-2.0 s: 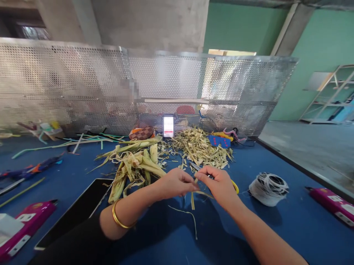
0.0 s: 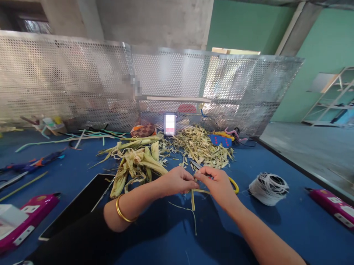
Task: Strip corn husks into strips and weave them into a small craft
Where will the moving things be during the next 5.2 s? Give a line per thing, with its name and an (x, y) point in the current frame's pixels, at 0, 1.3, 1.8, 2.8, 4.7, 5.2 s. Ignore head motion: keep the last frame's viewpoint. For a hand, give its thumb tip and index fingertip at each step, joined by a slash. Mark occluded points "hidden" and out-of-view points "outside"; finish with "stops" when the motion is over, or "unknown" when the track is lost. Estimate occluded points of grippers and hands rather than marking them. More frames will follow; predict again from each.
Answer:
small woven corn husk cross: (194, 188) (191, 175) (191, 173) (190, 172) (182, 190) (168, 193)
left hand: (201, 186)/(188, 194) (200, 172)/(192, 178) (197, 168)/(194, 176) (194, 172)/(190, 166) (177, 192)/(189, 176) (165, 184)/(172, 179)
right hand: (196, 174)/(197, 180) (201, 172)/(198, 170) (208, 167)/(205, 166) (192, 183)/(184, 185) (193, 189)/(188, 178) (187, 195)/(185, 193)

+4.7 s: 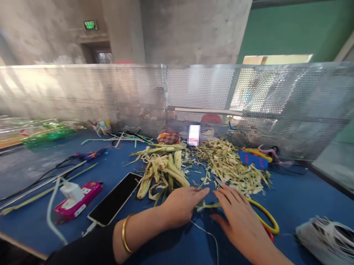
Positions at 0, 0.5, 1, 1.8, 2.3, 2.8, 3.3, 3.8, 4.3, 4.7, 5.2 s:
small woven corn husk cross: (204, 206) (190, 206) (215, 194) stops
wide pale corn husk: hidden hidden (169, 164) (185, 133) (199, 158) (210, 168) (213, 169) (214, 167) (207, 171) (208, 172) (210, 169)
left hand: (199, 208)/(213, 194) (188, 196)/(196, 193) (165, 169)/(166, 165) (183, 143)/(183, 147) (201, 160)/(203, 164) (206, 163)/(203, 165) (204, 162)/(202, 159) (211, 175)/(207, 175) (211, 170)/(208, 171) (209, 167)/(204, 167) (204, 163)/(200, 161)
right hand: (217, 210)/(212, 195) (210, 215)/(208, 211) (226, 203)/(222, 206) (227, 199)/(225, 192) (205, 167)/(205, 167) (210, 171)/(213, 172) (211, 170)/(211, 172) (213, 170)/(216, 173) (212, 171)/(213, 177) (216, 168)/(216, 172) (222, 165)/(223, 169)

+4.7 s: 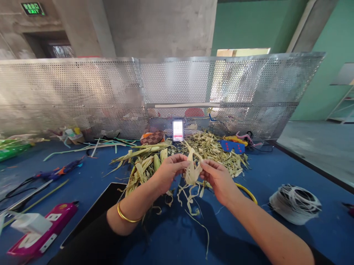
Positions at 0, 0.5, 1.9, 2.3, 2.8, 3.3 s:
wide pale corn husk: (192, 168) (194, 164) (196, 160) (193, 169) (191, 171) (192, 182)
left hand: (193, 163)/(189, 163) (187, 160)/(184, 158) (194, 173)/(196, 162) (186, 156)/(190, 157) (191, 162)/(187, 168) (201, 169)/(197, 176)
right hand: (200, 162)/(200, 166) (204, 159)/(207, 161) (206, 157)/(208, 155) (191, 170)/(191, 175) (189, 178)/(192, 171) (199, 161)/(199, 165)

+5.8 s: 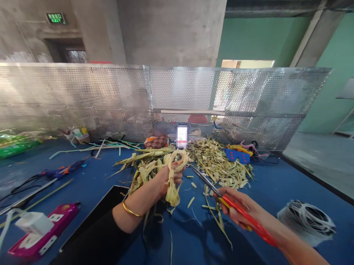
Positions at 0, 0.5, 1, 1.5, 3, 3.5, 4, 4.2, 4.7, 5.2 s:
wide pale corn husk: (174, 177) (179, 176) (183, 175) (191, 181) (179, 187) (177, 182) (182, 183) (182, 182) (193, 190) (207, 187)
red and yellow handled scissors: (224, 199) (232, 198) (229, 200) (227, 200) (224, 180) (238, 198) (231, 182) (233, 181) hidden hidden
left hand: (183, 163)/(185, 164) (187, 172)/(191, 176) (193, 167)/(190, 164) (204, 179)/(200, 178) (194, 172)/(192, 175) (185, 169)/(186, 169) (187, 170)/(190, 170) (187, 169)/(190, 168) (205, 183)/(205, 177) (205, 180)/(204, 187)
right hand: (226, 208)/(215, 195) (231, 206)/(217, 199) (226, 213)/(217, 199) (218, 207)/(210, 196) (213, 181)/(221, 186) (235, 205)/(237, 206) (231, 183)/(230, 178) (234, 184)/(231, 175) (215, 176)/(210, 175) (216, 179)/(218, 181)

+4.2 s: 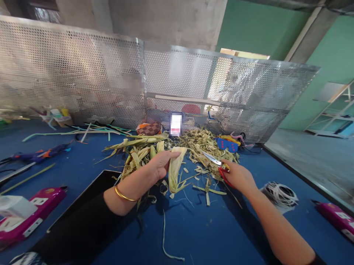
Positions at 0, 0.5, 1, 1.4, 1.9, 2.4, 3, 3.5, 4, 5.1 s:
wide pale corn husk: (175, 166) (187, 173) (200, 171) (203, 170) (205, 165) (205, 157) (201, 159) (200, 156) (190, 159) (191, 165)
left hand: (181, 155)/(184, 154) (198, 167)/(198, 162) (198, 165)/(196, 170) (201, 171)/(197, 173) (183, 170)/(187, 170) (177, 141)/(183, 148) (188, 156)/(184, 156) (197, 161)/(195, 168) (195, 162)/(193, 166) (196, 167)/(195, 167)
right hand: (222, 169)/(220, 162) (208, 160)/(202, 160) (209, 163)/(210, 166) (210, 164)/(210, 168) (219, 161)/(220, 163) (219, 159)/(220, 161) (211, 162)/(211, 161) (209, 162)/(209, 162) (203, 169)/(201, 166) (203, 169)/(199, 166)

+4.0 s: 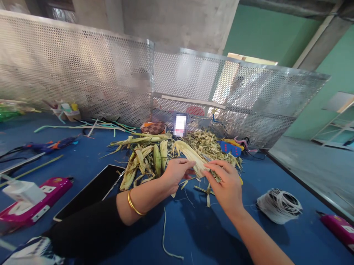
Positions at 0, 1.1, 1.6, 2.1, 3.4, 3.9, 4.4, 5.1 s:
wide pale corn husk: (194, 159) (195, 165) (179, 165) (163, 165) (171, 178) stops
narrow pale corn husk strip: hidden hidden (206, 163) (217, 152) (200, 159) (213, 155) (207, 170) (206, 167)
right hand: (206, 170)/(205, 166) (207, 170)/(202, 166) (221, 169)/(216, 167) (229, 164)/(228, 164) (214, 167)/(214, 176) (224, 162)/(224, 170) (209, 170)/(207, 170) (212, 168)/(211, 171)

